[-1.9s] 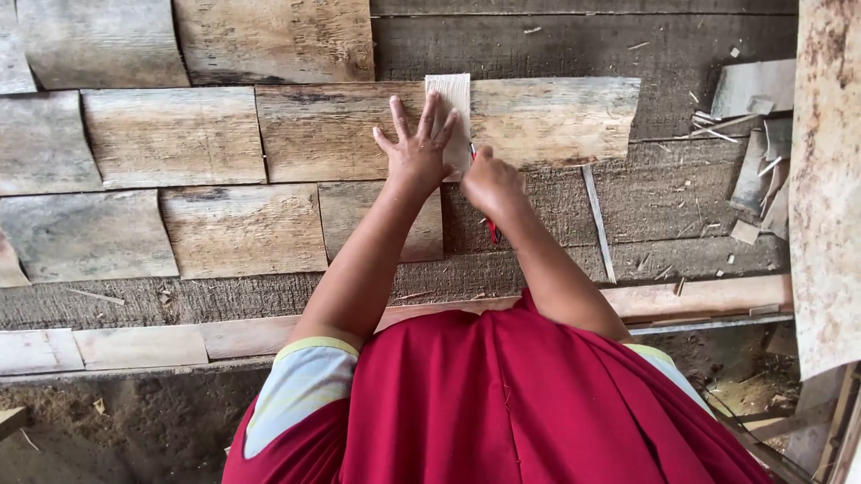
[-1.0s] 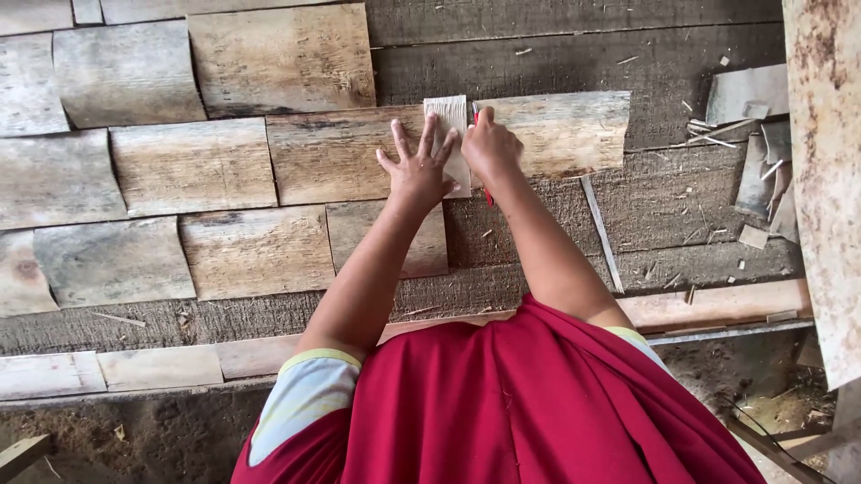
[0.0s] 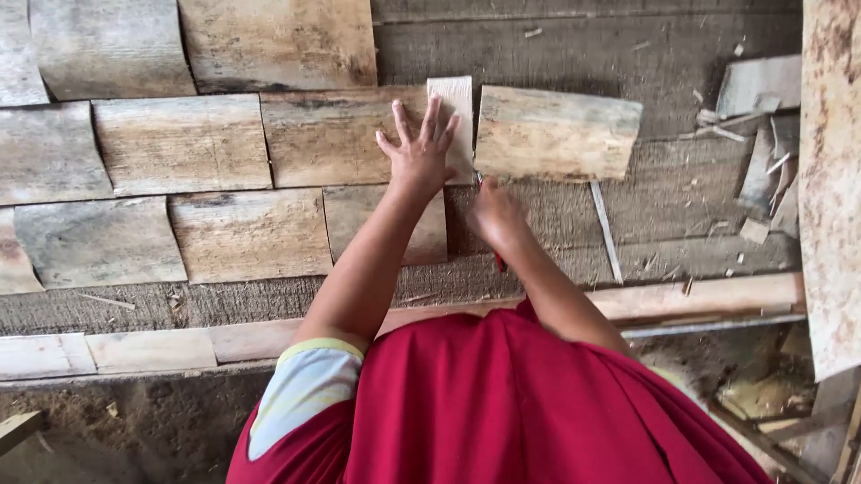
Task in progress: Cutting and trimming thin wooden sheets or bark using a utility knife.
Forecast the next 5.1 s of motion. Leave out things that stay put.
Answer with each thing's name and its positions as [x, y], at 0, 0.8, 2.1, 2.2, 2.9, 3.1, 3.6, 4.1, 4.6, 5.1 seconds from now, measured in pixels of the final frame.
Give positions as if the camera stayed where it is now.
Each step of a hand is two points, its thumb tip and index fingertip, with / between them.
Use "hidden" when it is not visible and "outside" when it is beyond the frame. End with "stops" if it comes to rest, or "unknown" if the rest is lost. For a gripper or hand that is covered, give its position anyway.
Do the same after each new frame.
red utility knife: [490, 229] [481, 217] [499, 156] [545, 152] [485, 161] [486, 160] [487, 141] [486, 138] [443, 121] [428, 122]
small pale rectangular wood slat: [451, 129] [454, 136] [487, 128] [531, 128] [521, 115] stops
left hand: [453, 171]/[456, 116] [456, 168]/[454, 113] [422, 150]/[440, 99] [441, 153]/[439, 103] [437, 144]/[431, 100] [446, 152]/[431, 105] [449, 160]/[431, 106] [449, 160]/[429, 107] [430, 149]/[401, 106] [429, 148]/[387, 101]
right hand: [484, 205]/[493, 188] [482, 186]/[485, 184] [477, 157]/[512, 135] [523, 161]/[554, 139] [476, 172]/[483, 138] [479, 170]/[483, 139] [467, 148]/[487, 99] [467, 148]/[485, 99] [422, 116]/[427, 92] [406, 116]/[408, 98]

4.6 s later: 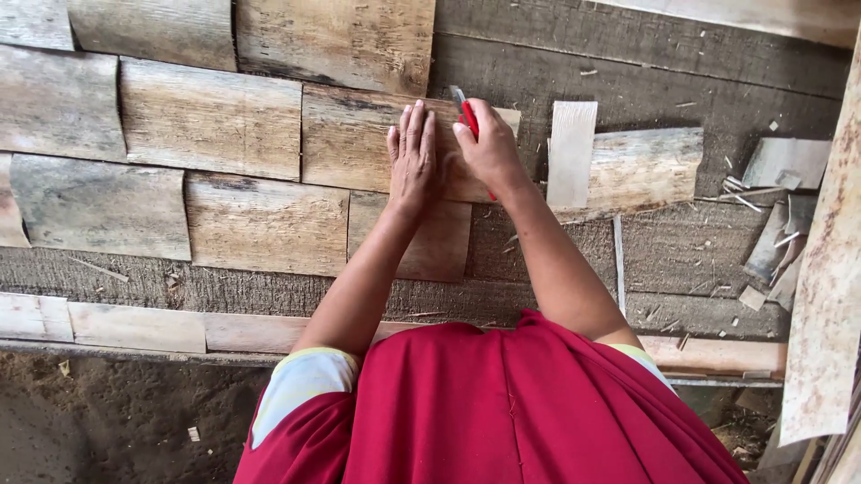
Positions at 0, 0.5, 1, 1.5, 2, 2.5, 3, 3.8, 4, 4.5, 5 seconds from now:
red utility knife: [475, 134] [460, 133] [483, 146] [487, 191] [486, 197] [484, 196] [502, 191] [637, 181] [652, 210] [646, 210] [615, 223]
small pale rectangular wood slat: [572, 155] [572, 155] [572, 155] [572, 155] [572, 155] [572, 155] [572, 155] [672, 156] [680, 183] [659, 184] [657, 183]
grey-streaked tan veneer piece: [627, 172] [627, 172] [627, 172] [627, 172] [627, 172] [627, 172] [627, 172] [627, 172] [686, 151] [694, 168] [684, 206]
left hand: [452, 159]/[432, 112] [452, 158]/[420, 106] [447, 151]/[427, 115] [442, 165]/[432, 127] [441, 164]/[429, 127] [442, 164]/[429, 125] [440, 163]/[430, 126] [537, 177]/[536, 144] [549, 153]/[534, 113] [547, 145]/[535, 138] [544, 216]/[518, 205]
right hand: [456, 126]/[464, 104] [441, 123]/[444, 106] [462, 158]/[478, 142] [472, 196]/[484, 182] [469, 204]/[479, 190] [469, 203]/[480, 191] [487, 192]/[495, 185] [613, 181]/[646, 175] [632, 212]/[666, 201] [636, 202]/[648, 198] [600, 218]/[608, 199]

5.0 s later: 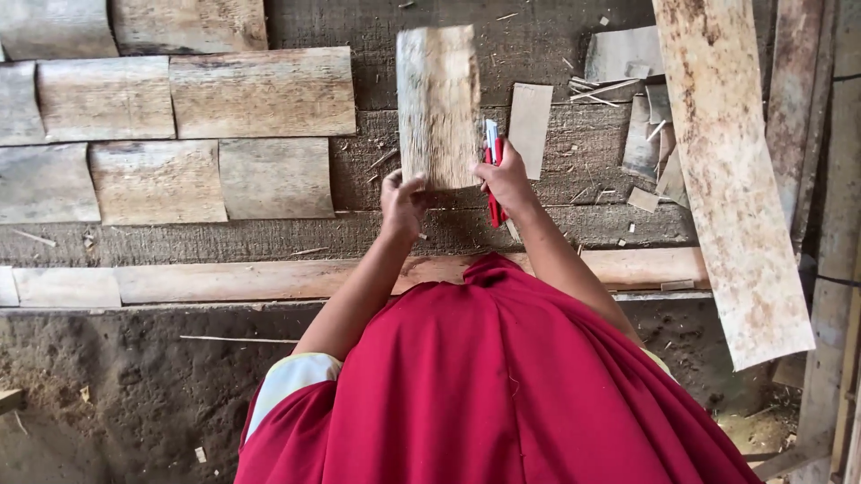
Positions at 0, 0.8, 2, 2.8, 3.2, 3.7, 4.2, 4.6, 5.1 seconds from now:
red utility knife: [494, 172] [478, 169] [543, 149] [468, 88] [468, 85] [467, 79] [468, 95] [475, 110] [478, 129]
grey-streaked tan veneer piece: [439, 108] [441, 70] [442, 123] [426, 124] [423, 121] [422, 119] [421, 118] [426, 119] [431, 121]
left hand: [422, 174]/[405, 169] [471, 146]/[461, 122] [460, 181]/[463, 130] [461, 192]/[456, 137] [461, 191]/[457, 136] stops
right hand: [475, 168]/[484, 149] [458, 174]/[466, 166] [535, 128]/[542, 125] [459, 99]/[475, 84] [461, 99]/[474, 83] [467, 93]/[478, 77] [469, 109]/[477, 97] [466, 130]/[483, 108] [476, 150]/[489, 128]

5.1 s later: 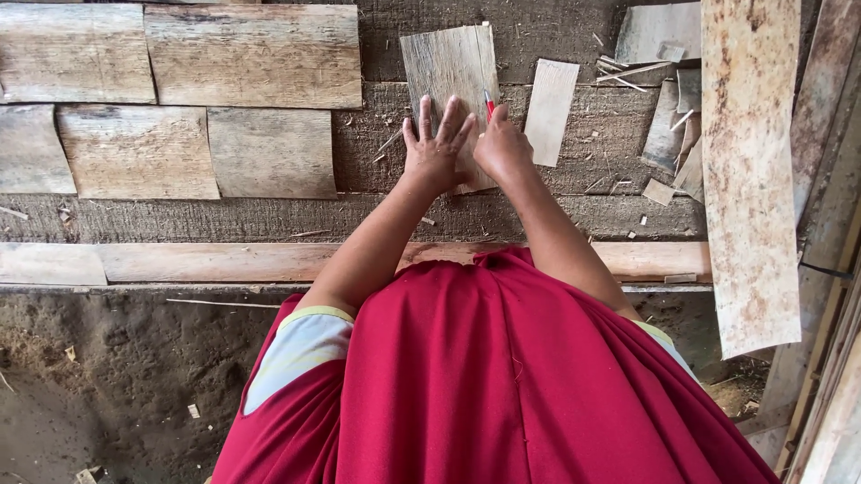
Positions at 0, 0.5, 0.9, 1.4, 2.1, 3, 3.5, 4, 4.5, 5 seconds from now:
red utility knife: [491, 116] [493, 132] [495, 151] [501, 171] [524, 189] [508, 166] [511, 190] [506, 178] [536, 147] [539, 145]
grey-streaked tan veneer piece: [452, 109] [451, 108] [448, 107] [448, 106] [459, 112] [456, 112] [456, 109] [453, 116] [468, 136] [446, 128]
left hand: [467, 176]/[469, 115] [469, 177]/[469, 114] [467, 173]/[468, 110] [473, 173]/[471, 111] [467, 152]/[468, 110] [476, 188]/[489, 138] [477, 185]/[487, 136] [441, 153]/[427, 131] [422, 148]/[426, 131] [381, 138]/[387, 90]
right hand: [488, 137]/[503, 114] [493, 151]/[504, 130] [498, 173]/[507, 153] [506, 191]/[517, 165] [522, 205]/[537, 185] [500, 186]/[513, 173] [507, 212]/[516, 197] [491, 186]/[506, 172] [522, 138]/[543, 125] [515, 141]/[533, 135]

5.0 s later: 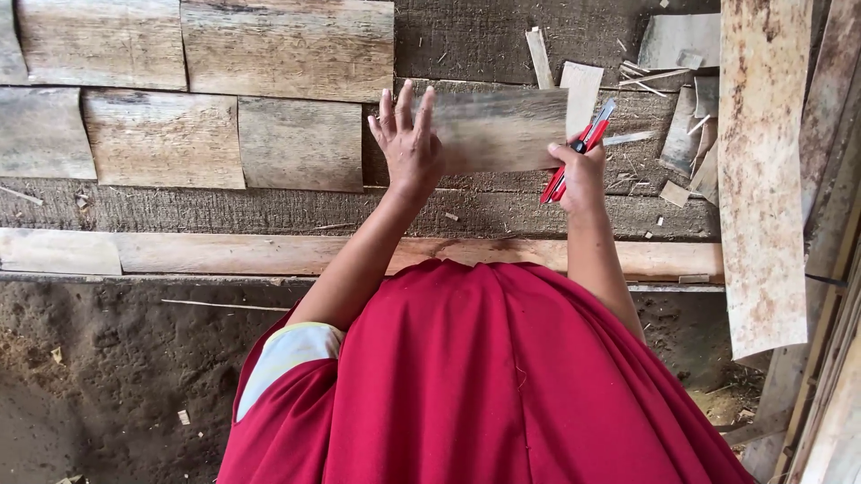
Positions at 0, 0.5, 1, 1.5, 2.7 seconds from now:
red utility knife: [579, 151] [551, 166] [645, 182] [700, 189] [654, 129]
small pale rectangular wood slat: [579, 102] [579, 102] [706, 125] [716, 151] [716, 151]
grey-streaked tan veneer piece: [487, 130] [484, 136] [546, 151] [604, 172] [598, 184]
long thin grey strip: [601, 142] [601, 142] [716, 155] [688, 158] hidden
narrow tan veneer sliver: [548, 83] [548, 83] [707, 132] [727, 154] [727, 154]
left hand: [421, 138]/[432, 91] [447, 139]/[450, 125] [523, 166]/[519, 149] [575, 182]/[575, 159] [578, 204]/[569, 187]
right hand: [555, 146]/[573, 141] [534, 172]/[555, 158] [625, 181]/[641, 175] [682, 196]/[696, 189] [640, 166]/[649, 148]

